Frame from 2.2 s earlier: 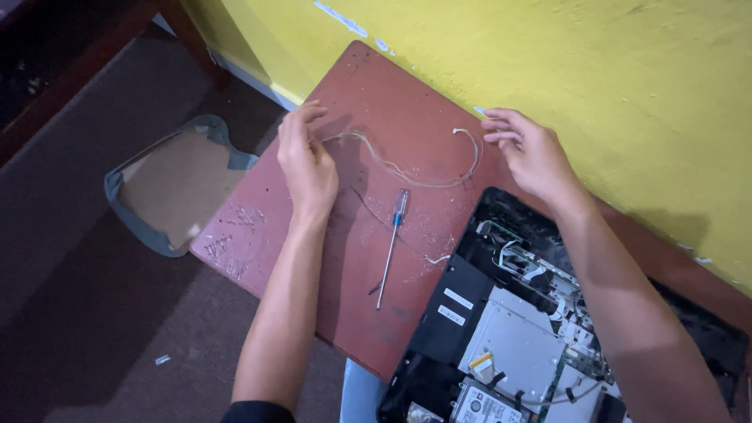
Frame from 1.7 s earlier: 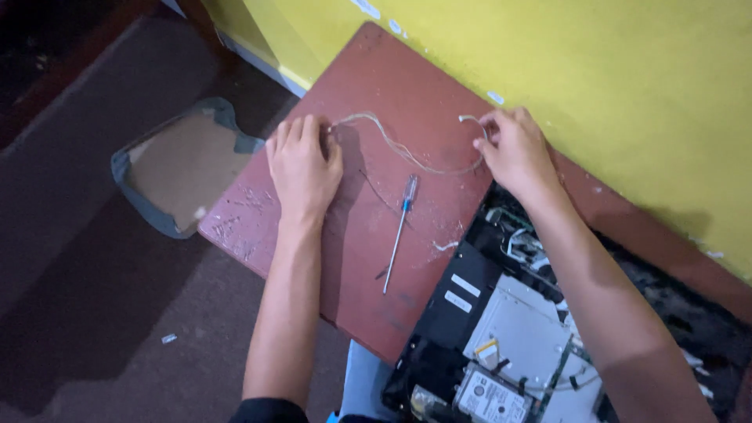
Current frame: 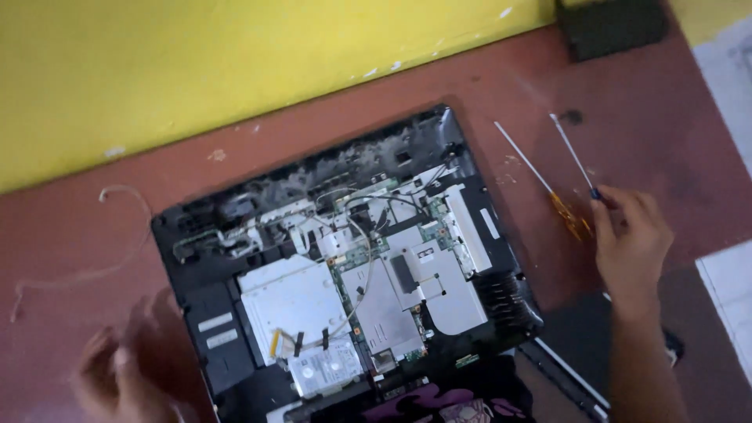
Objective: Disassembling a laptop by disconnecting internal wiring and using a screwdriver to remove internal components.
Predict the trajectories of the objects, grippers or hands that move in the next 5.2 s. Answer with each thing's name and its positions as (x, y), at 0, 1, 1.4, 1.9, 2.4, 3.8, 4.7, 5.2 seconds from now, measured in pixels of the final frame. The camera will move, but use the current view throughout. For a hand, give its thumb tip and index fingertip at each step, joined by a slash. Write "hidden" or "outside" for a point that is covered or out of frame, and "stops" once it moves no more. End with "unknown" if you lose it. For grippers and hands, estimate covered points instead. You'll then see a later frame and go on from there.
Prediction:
small blue-handled screwdriver: (583, 172) (555, 172) stops
small black connector on thin wire: (403, 184) (403, 184) (403, 184) (385, 178) (375, 150) (266, 100) (271, 127) (277, 140)
left hand: (129, 343)/(104, 340) (187, 319)/(173, 301) (191, 312)/(172, 300) (192, 309)/(173, 297) (188, 311)/(170, 298) (183, 318)/(165, 299) (190, 311)/(164, 299) (188, 312)/(163, 300)
right hand: (597, 200)/(601, 187) (566, 200)/(568, 189) (418, 191)/(415, 183) (397, 203)/(382, 199) (352, 166)/(348, 163) (280, 121)/(254, 99) (271, 135)/(255, 123) (283, 146)/(265, 130)

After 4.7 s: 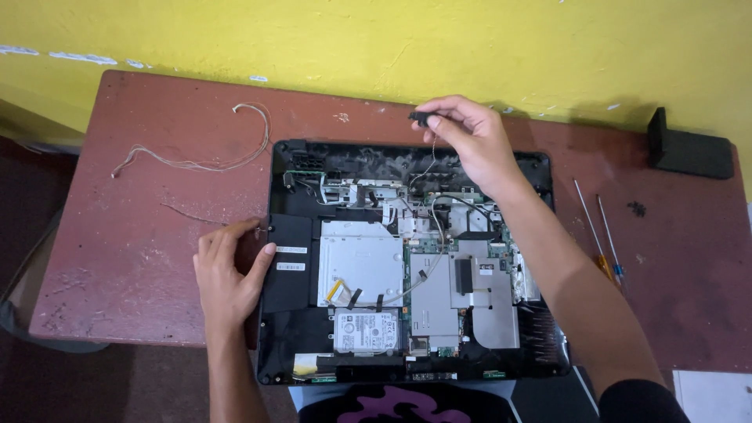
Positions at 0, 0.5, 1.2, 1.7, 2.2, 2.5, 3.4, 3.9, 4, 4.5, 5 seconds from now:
small black connector on thin wire: (423, 118) (418, 130) (422, 164) (420, 169) (422, 165) (398, 154) (368, 162) (368, 190) (368, 190) (359, 174) (365, 195)
right hand: (428, 122)/(420, 109) (427, 135)/(418, 118) (428, 168)/(417, 152) (431, 173)/(419, 157) (424, 164)/(411, 146) (401, 154)/(388, 152) (370, 166)/(366, 161) (461, 208)/(452, 192) (459, 203)/(452, 188) (362, 176)/(358, 158) (385, 179)/(381, 165)

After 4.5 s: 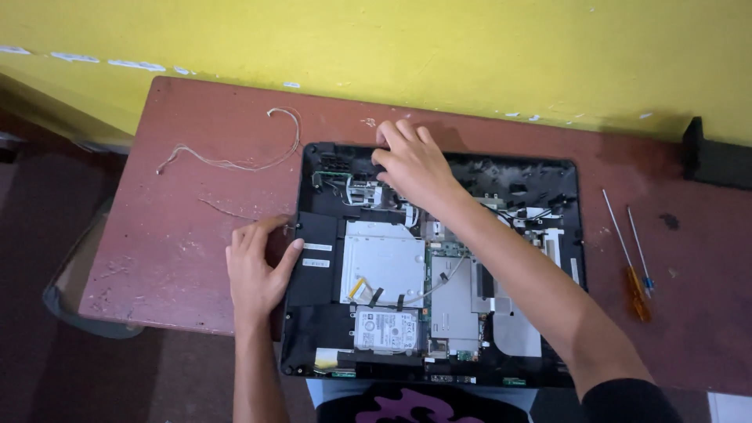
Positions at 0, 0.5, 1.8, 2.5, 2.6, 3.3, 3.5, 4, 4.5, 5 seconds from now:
small black connector on thin wire: (383, 176) (386, 196) stops
left hand: (303, 241)/(288, 224) (303, 242)/(288, 224) (299, 244)/(290, 224) (306, 255)/(292, 228) (304, 255)/(291, 231) (299, 252)/(286, 247) (301, 245)/(287, 245) (298, 246)/(289, 243) (299, 245)/(289, 229) (294, 248)/(286, 232)
right hand: (386, 178)/(383, 160) (408, 182)/(405, 168) (635, 370)/(617, 329) (635, 361)/(609, 322) (631, 356)/(608, 320) (604, 346)/(598, 325) (594, 337)/(594, 328) (595, 333)/(591, 325) (596, 326)/(592, 322) (450, 334)/(446, 310)

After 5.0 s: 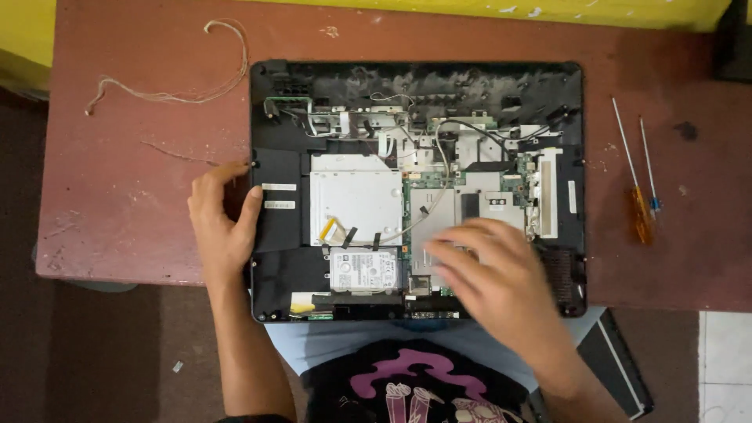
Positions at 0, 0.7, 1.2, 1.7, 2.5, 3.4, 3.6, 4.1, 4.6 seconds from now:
orange-handled screwdriver: (636, 189) (636, 189) (636, 189) (636, 189) (636, 189) (636, 189) (636, 189) (610, 191) (603, 192)
opened black laptop chassis: (417, 190) (413, 197) (414, 189) (415, 193) (418, 195) (398, 198) (404, 200) (409, 197) (419, 191)
grey display cable with yellow connector: (410, 227) (446, 170) (357, 88) (397, 130) stops
left hand: (256, 188)/(247, 171) (263, 186)/(253, 169) (260, 183)/(249, 164) (265, 186)/(254, 169) (277, 194)/(252, 152) (271, 196)/(245, 157) (271, 196)/(246, 158) (271, 193)/(249, 159) (270, 191)/(252, 159)
right hand: (438, 272)/(432, 246) (455, 174)/(443, 171) (357, 88)/(350, 84) (426, 188)/(409, 157) (557, 282)/(602, 257) (594, 261)/(613, 244) (628, 226)/(637, 214) (600, 211)/(618, 196) (597, 209)/(615, 201)

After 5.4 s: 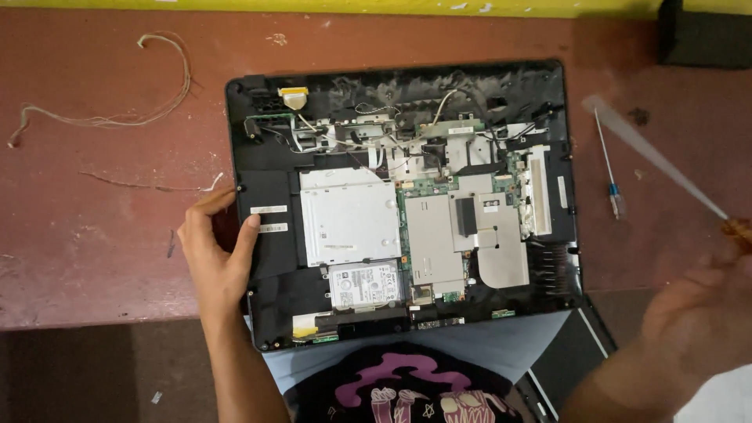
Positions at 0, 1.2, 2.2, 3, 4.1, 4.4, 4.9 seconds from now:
orange-handled screwdriver: (726, 221) (477, 205) (440, 230) (444, 224) (483, 216) (486, 233) (476, 237)
right hand: (742, 285)/(732, 260) (505, 209)/(533, 156) (438, 251)/(454, 223) (448, 237)/(449, 214) (521, 212)/(500, 203) (515, 236)/(480, 228) (528, 221)/(469, 230)

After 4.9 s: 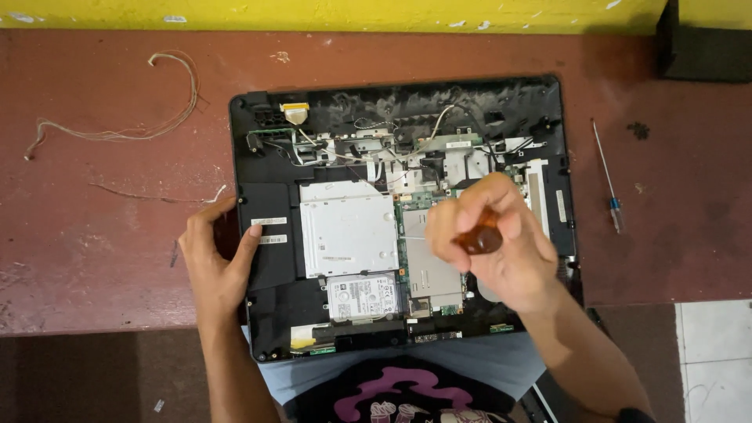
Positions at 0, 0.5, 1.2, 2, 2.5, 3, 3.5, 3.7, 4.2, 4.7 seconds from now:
orange-handled screwdriver: (470, 240) (467, 241) (469, 251) (458, 252) (452, 238) (459, 247) (455, 233) (458, 237) (464, 240) (469, 252)
right hand: (523, 226)/(465, 234) (488, 242)/(438, 253) (489, 268)/(472, 251) (514, 284)/(462, 242) (494, 235)/(432, 236) (462, 276)/(465, 237) (491, 232)/(436, 214) (487, 225)/(462, 219) (496, 238)/(434, 243) (494, 287)/(464, 233)

